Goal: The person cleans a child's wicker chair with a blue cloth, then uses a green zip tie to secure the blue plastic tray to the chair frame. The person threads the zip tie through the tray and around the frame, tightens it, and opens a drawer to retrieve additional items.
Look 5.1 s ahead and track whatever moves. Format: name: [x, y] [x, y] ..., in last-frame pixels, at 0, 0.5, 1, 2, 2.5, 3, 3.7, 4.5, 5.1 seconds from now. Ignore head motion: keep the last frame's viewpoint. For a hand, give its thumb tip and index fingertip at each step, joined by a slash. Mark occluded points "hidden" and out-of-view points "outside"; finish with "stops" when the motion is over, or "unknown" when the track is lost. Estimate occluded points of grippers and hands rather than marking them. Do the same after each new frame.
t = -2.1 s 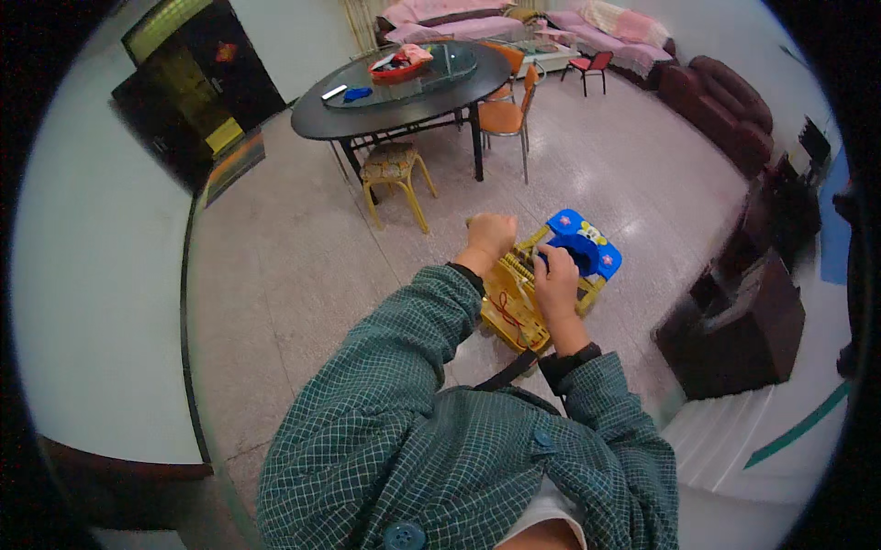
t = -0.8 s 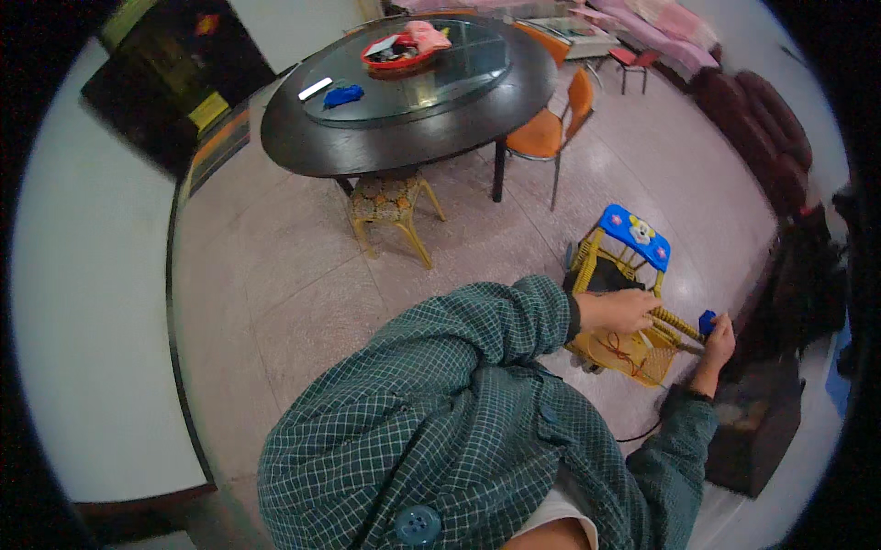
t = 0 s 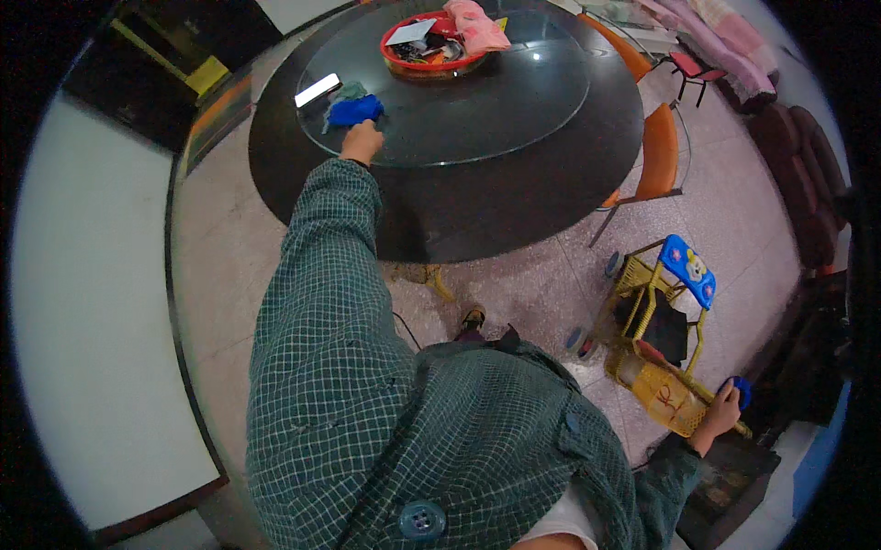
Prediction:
yellow wicker child's push chair with blue tray: [657, 337] [661, 314] [687, 334] [683, 356] [704, 348] [703, 346] [682, 345] [675, 355] [673, 356]
blue cloth: [741, 392] [723, 393] [720, 446] [657, 467] [745, 434] [766, 398] stops
blue cloth: [355, 110] [351, 117] [504, 127] [747, 419] [750, 410] [744, 403] [673, 332] [712, 385] [718, 371]
left hand: [377, 133]/[371, 128] [369, 119]/[367, 117] [509, 100]/[498, 92] [739, 409]/[741, 410] [722, 402]/[728, 405] [714, 400]/[723, 397] [647, 326]/[663, 325] [700, 384]/[701, 381] [711, 375]/[713, 371]
right hand: [732, 380]/[730, 388] [749, 398]/[738, 393] [722, 481]/[724, 468] [665, 486]/[663, 481] [750, 447]/[752, 443] [765, 389]/[760, 385] [765, 394]/[761, 391] stops

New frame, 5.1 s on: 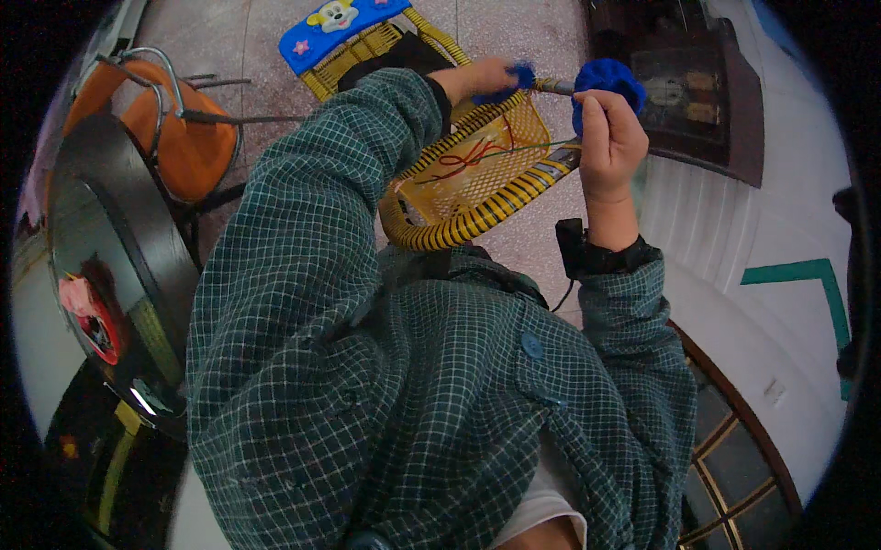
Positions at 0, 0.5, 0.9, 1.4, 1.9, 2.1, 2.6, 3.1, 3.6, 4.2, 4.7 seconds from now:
yellow wicker child's push chair with blue tray: [447, 126] [442, 134] [436, 129] [429, 135] [402, 148] [384, 164] [410, 142] [402, 145] [405, 145] [398, 171] [409, 182]
blue cloth: [608, 85] [605, 89] [603, 90] [598, 94] [596, 90] [595, 92] [596, 92] [595, 96] [597, 96] [592, 96] [606, 98]
blue cloth: [509, 82] [517, 95] [457, 126] [372, 150] [389, 165] [402, 199] [367, 172] [386, 150] [376, 159] [389, 180] [394, 220]
left hand: [515, 86]/[516, 75] [503, 104]/[517, 103] [435, 146]/[453, 146] [354, 164]/[370, 152] [382, 185]/[394, 171] [391, 230]/[408, 212] [357, 173]/[360, 166] [379, 156]/[388, 146] [382, 161]/[376, 150] [387, 186]/[378, 167] [388, 227]/[368, 206]
right hand: [587, 102]/[582, 100] [596, 100]/[585, 96] [600, 99]/[586, 94] [603, 98]/[590, 92] [607, 94]/[590, 87] [607, 94]/[590, 87] [609, 93]/[593, 86] [612, 95]/[596, 88] [615, 97]/[597, 90] [603, 82]/[590, 77] [578, 80]/[564, 71]

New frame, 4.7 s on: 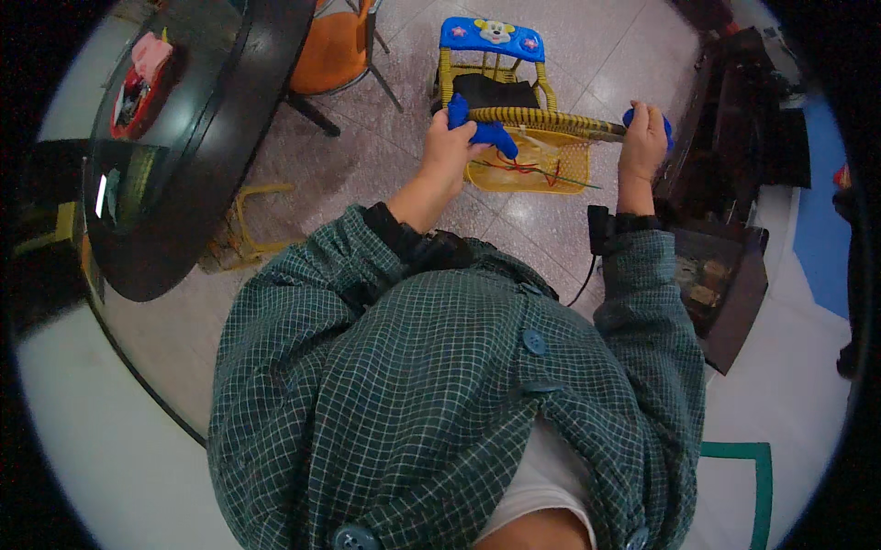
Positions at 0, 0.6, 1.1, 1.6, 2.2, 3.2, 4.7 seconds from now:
yellow wicker child's push chair with blue tray: [509, 107] [531, 110] [536, 111] [569, 131] [569, 131] [569, 131] [556, 102]
blue cloth: [652, 126] [647, 121] [643, 130] [614, 213] [564, 224] [593, 215] [610, 140]
blue cloth: [478, 128] [578, 125] [607, 161] [570, 191] [536, 232] [590, 215] [515, 126]
left hand: [474, 124]/[466, 110] [591, 145]/[574, 102] [595, 171]/[612, 150] [579, 170]/[577, 175] [553, 219]/[570, 194] [568, 236]/[591, 229] [522, 98]/[507, 107]
right hand: [640, 105]/[633, 103] [630, 99]/[624, 96] [672, 128]/[665, 119] [634, 206]/[627, 194] [599, 208]/[596, 197] [601, 207]/[578, 194] [603, 148]/[614, 127]

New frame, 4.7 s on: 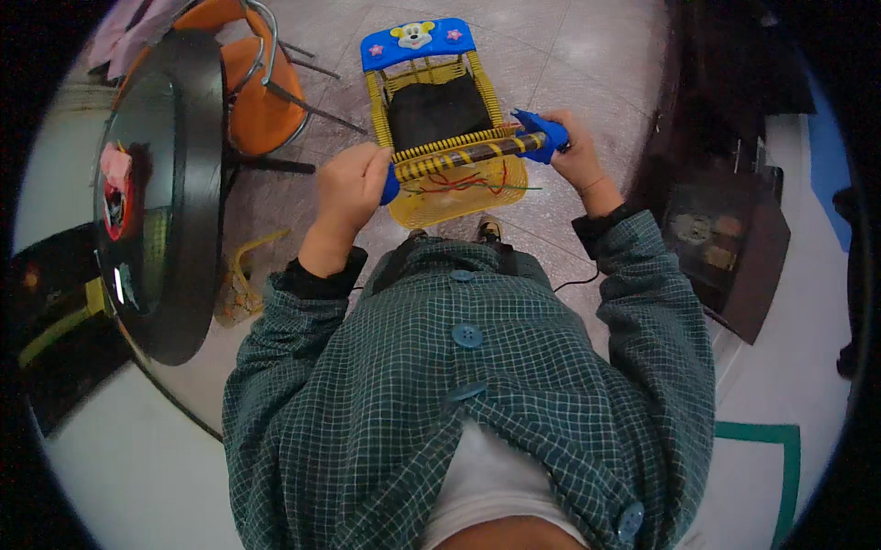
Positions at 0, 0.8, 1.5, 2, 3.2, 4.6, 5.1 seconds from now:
yellow wicker child's push chair with blue tray: [443, 126] [464, 110] [446, 130] [443, 139] [449, 151] [443, 111] [437, 106]
blue cloth: [541, 135] [545, 115] [508, 129] [494, 130] [517, 126] [530, 119] [543, 217]
blue cloth: [390, 184] [414, 188] [416, 198] [415, 193] [412, 201] [396, 115] [382, 203]
left hand: [387, 152]/[379, 165] [400, 154]/[394, 169] [401, 169]/[396, 183] [401, 171]/[397, 179] [393, 181]/[396, 185] [385, 88]/[375, 91] [380, 167]/[381, 162]
right hand: [534, 147]/[542, 118] [540, 122]/[538, 112] [514, 132]/[513, 127] [504, 128]/[496, 127] [510, 129]/[502, 131] [543, 126]/[536, 114] [541, 209]/[545, 197]

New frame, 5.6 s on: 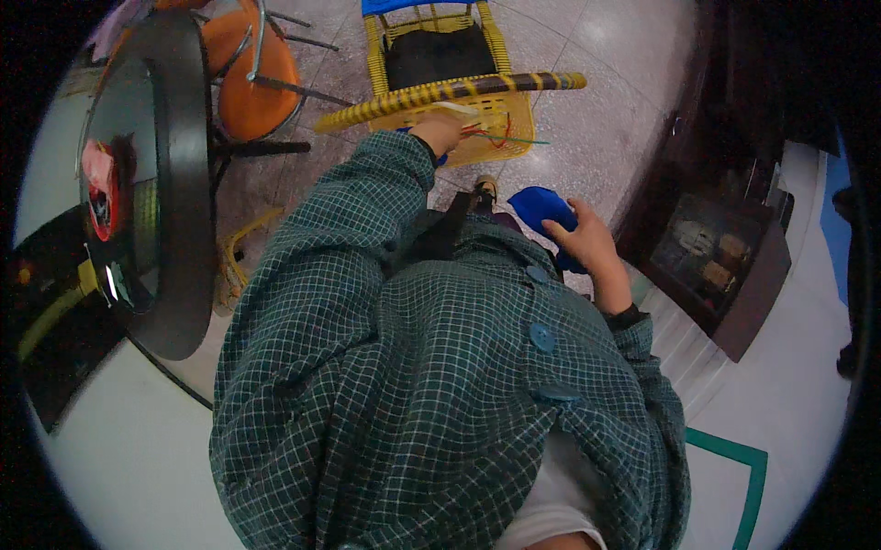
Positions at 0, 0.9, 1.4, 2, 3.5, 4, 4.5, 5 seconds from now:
blue cloth: [544, 216] [552, 178] [533, 187] [506, 190] [683, 184] [652, 75] [596, 3] outside
blue cloth: [438, 158] [423, 176] [410, 197] [457, 187] [580, 160] [609, 85] [571, 41] outside
green zip tie: [512, 139] [514, 172] [503, 177] [531, 152] [690, 157] [669, 63] outside outside
red wire: [485, 132] [470, 135] [454, 138] [462, 135] [434, 133] [434, 133] hidden hidden
left hand: [447, 139]/[442, 138] [430, 151]/[439, 138] [411, 170]/[421, 152] [443, 167]/[449, 148] [600, 140]/[603, 120] [621, 68]/[614, 67] [567, 19]/[563, 22] outside
right hand: [548, 224]/[571, 203] [553, 167]/[560, 158] [529, 168]/[534, 154] [506, 140]/[489, 143] [709, 164]/[693, 162] [654, 51]/[646, 57] outside outside

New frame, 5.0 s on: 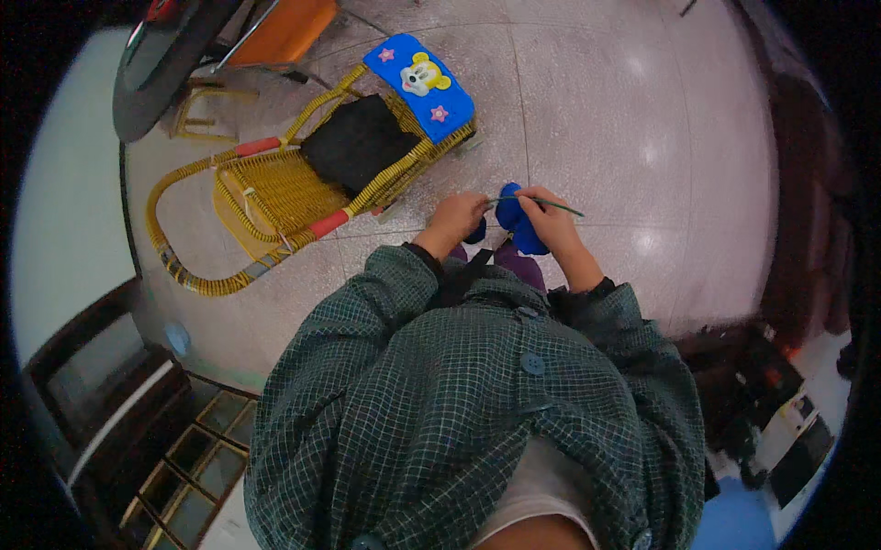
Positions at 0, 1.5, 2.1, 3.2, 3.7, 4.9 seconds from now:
yellow wicker child's push chair with blue tray: [324, 172] [324, 172] [357, 145] [345, 151] [334, 158] [439, 95]
blue cloth: [516, 217] [504, 67] [477, 52] [512, 37] [519, 39] [514, 60]
blue cloth: [475, 230] [387, 149] [380, 184] [371, 122] [348, 126] [473, 70]
green zip tie: [534, 199] [505, 51] [469, 38] [509, 23] [515, 24] [501, 27]
left hand: [488, 209]/[484, 206] [382, 130]/[375, 123] [419, 161]/[405, 148] [363, 96]/[349, 99] [345, 101]/[342, 108] [464, 57]/[454, 61]
right hand: [518, 200]/[516, 195] [508, 39]/[507, 45] [491, 25]/[480, 29] [520, 13]/[513, 18] [525, 15]/[519, 20] [500, 37]/[502, 44]

